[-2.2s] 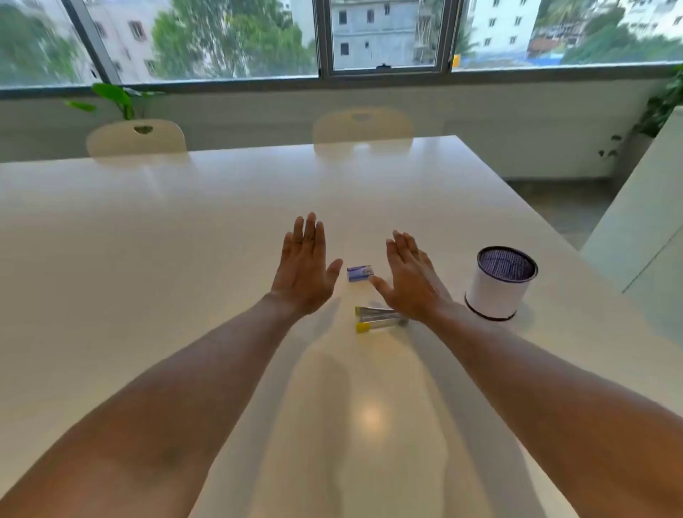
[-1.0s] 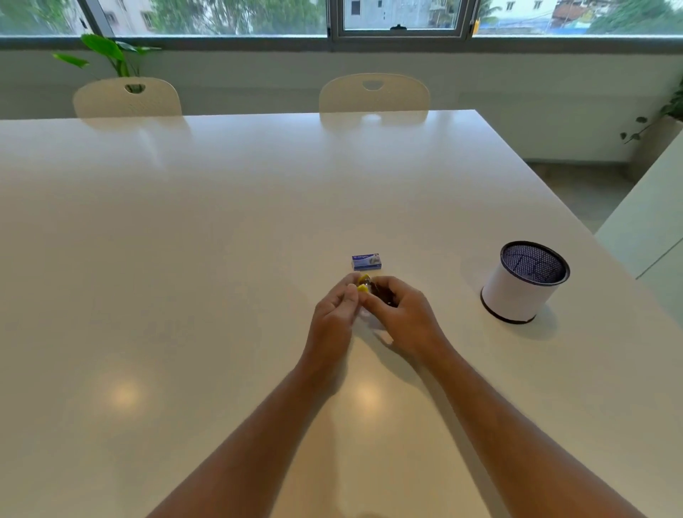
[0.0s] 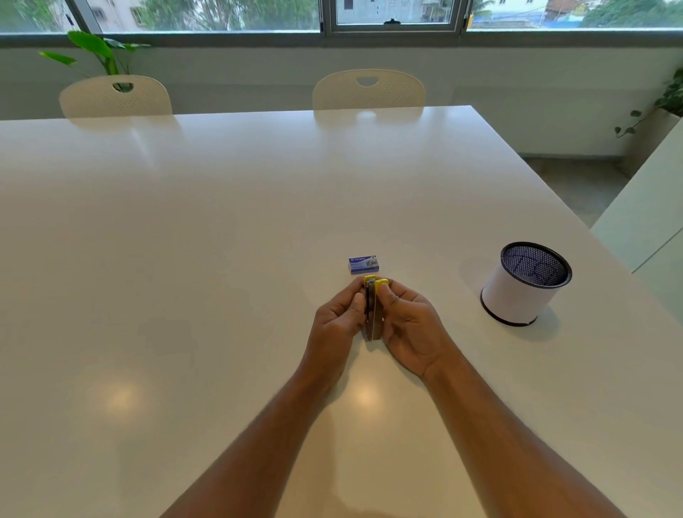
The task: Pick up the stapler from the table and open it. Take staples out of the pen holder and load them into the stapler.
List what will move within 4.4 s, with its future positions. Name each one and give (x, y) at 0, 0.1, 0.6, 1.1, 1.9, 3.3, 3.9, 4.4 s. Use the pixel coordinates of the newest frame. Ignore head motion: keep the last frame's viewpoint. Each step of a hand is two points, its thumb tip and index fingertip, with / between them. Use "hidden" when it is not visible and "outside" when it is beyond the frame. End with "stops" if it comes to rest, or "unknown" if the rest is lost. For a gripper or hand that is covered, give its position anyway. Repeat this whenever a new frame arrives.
yellow and metal stapler: (374, 308) (373, 308) (374, 308) (364, 312) (365, 316) (350, 336) stops
left hand: (357, 298)/(376, 276) (357, 298)/(375, 277) (361, 299)/(370, 286) (357, 295)/(369, 296) (354, 294)/(370, 302) (336, 293)/(349, 284) (340, 294)/(354, 284) (339, 295)/(351, 279)
right hand: (379, 287)/(360, 279) (378, 287)/(359, 279) (385, 280)/(361, 282) (371, 298)/(364, 285) (371, 296)/(362, 290) (353, 389)/(348, 372) (358, 323)/(347, 310) (363, 298)/(349, 301)

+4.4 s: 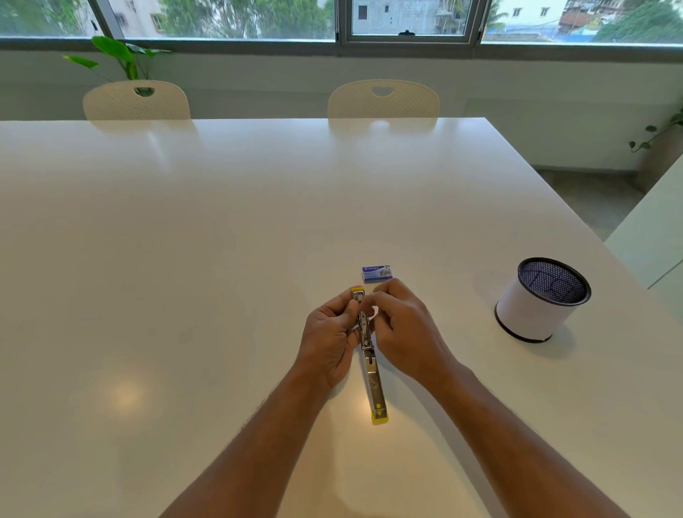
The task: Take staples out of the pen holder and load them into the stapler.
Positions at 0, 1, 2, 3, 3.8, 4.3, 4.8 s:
yellow and metal stapler: (367, 350) (371, 342) (392, 311) (390, 315) (387, 315) (360, 297) (366, 332)
left hand: (353, 305)/(365, 288) (364, 314)/(371, 295) (396, 311)/(403, 316) (391, 320)/(389, 308) (373, 327)/(384, 329) (364, 295)/(366, 306) (349, 315)/(359, 318)
right hand: (378, 308)/(363, 311) (378, 333)/(379, 331) (405, 314)/(383, 312) (416, 308)/(400, 308) (398, 308)/(380, 306) (396, 310)/(378, 316) (376, 343)/(376, 333)

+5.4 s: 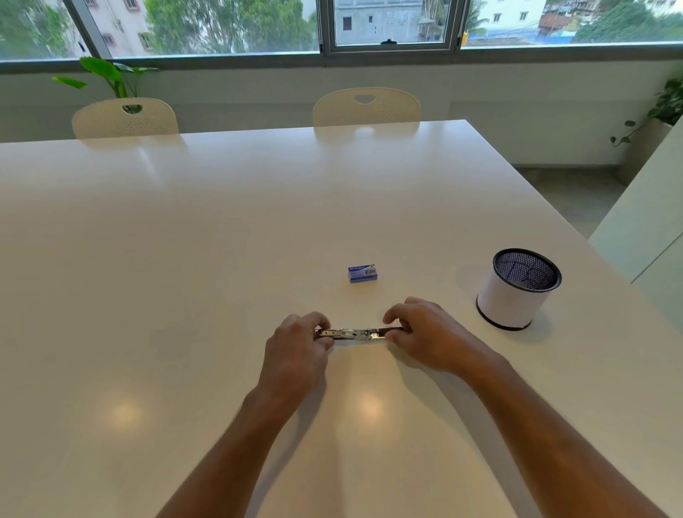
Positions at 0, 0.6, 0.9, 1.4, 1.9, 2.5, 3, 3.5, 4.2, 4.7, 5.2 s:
left hand: (330, 334)/(332, 328) (341, 326)/(333, 319) (342, 319)/(340, 316) (339, 307)/(341, 307) (343, 285)/(341, 282) (349, 276)/(345, 278) stops
right hand: (389, 327)/(382, 320) (508, 250)/(501, 241) (518, 265)/(501, 258) (470, 241)/(463, 232) (370, 279)/(371, 262) (367, 284)/(366, 265) (379, 273)/(376, 260) (369, 269)/(373, 274) (374, 266)/(376, 272) (376, 259)/(368, 245) (374, 260)/(369, 262)

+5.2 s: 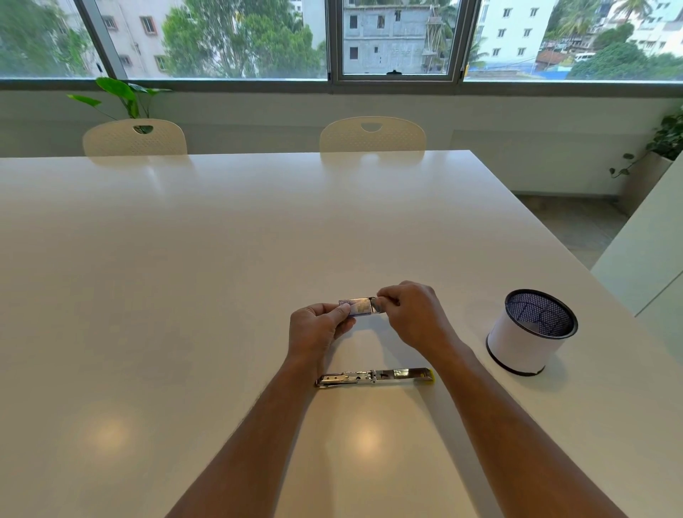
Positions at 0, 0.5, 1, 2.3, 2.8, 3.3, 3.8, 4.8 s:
strip of metal staples: hidden hidden hidden (382, 301) (388, 334) stops
right hand: (380, 295)/(375, 297) (391, 287)/(383, 290) (390, 293)/(379, 290) (386, 296)/(379, 292) (393, 326)/(389, 330) (372, 308)/(369, 300) (377, 301)/(369, 298) (368, 305)/(370, 303)

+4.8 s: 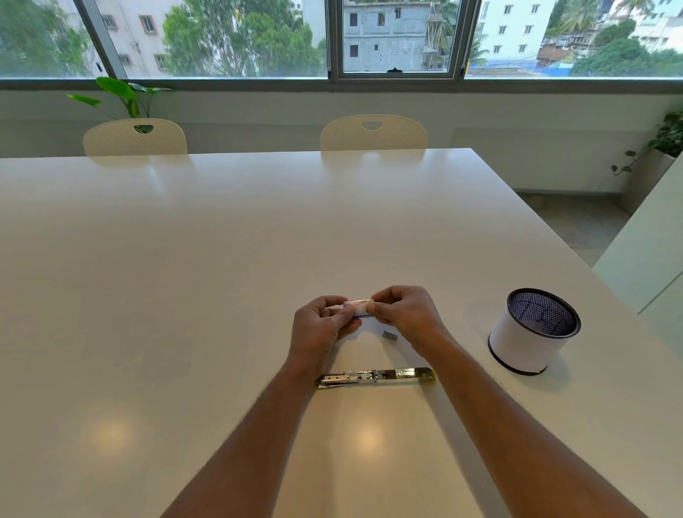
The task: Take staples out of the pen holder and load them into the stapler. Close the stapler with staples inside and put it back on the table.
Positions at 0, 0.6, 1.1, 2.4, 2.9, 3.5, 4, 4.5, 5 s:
yellow and metal stapler: (375, 377) (375, 377) (364, 376) (359, 377) stops
strip of metal staples: (390, 335) (390, 335) (390, 335) (390, 335) (390, 335) (390, 335) (390, 335) (392, 335) (361, 325)
left hand: (351, 312)/(348, 304) (355, 310)/(351, 314) (329, 310)/(319, 304) (352, 346)/(365, 334) (352, 348)/(367, 332) (352, 351)/(364, 333) (350, 349)/(360, 330) (349, 350)/(356, 338) (348, 349)/(356, 335)
right hand: (369, 305)/(371, 303) (373, 314)/(369, 309) (367, 382)/(361, 368) (363, 334)/(348, 313) (365, 344)/(354, 345) (362, 350)/(352, 346) (359, 372)/(347, 358) (389, 334)/(391, 323) (371, 329)/(362, 322)

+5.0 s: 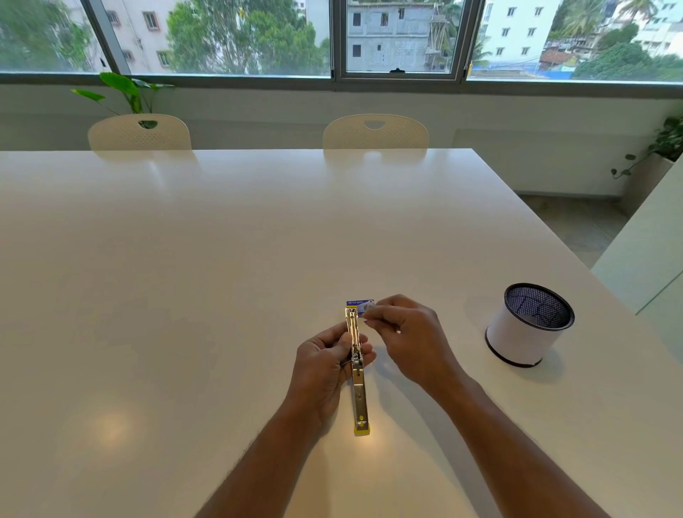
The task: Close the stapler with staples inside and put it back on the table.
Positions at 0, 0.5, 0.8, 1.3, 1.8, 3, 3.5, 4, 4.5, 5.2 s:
yellow and metal stapler: (357, 370) (358, 371) (358, 371) (357, 370) (356, 368) (356, 369) (351, 344) (354, 333) (366, 336) (363, 345)
strip of metal staples: (363, 315) (352, 317) (350, 319) (348, 323) (349, 320) hidden hidden hidden hidden hidden
left hand: (349, 339)/(357, 326) (350, 338)/(363, 322) (350, 337)/(365, 323) (347, 336)/(361, 325) (345, 338)/(357, 330) (347, 338)/(360, 324) (346, 342)/(353, 323) (353, 343)/(362, 322) (353, 338)/(366, 328) (357, 314)/(372, 317)
right hand: (372, 320)/(364, 313) (362, 332)/(348, 326) (359, 333)/(346, 326) (367, 338)/(350, 344) (366, 333)/(345, 320) (359, 334)/(346, 325) (354, 362)/(355, 353) (358, 320)/(357, 320) (369, 314)/(356, 328) (366, 319)/(346, 327)

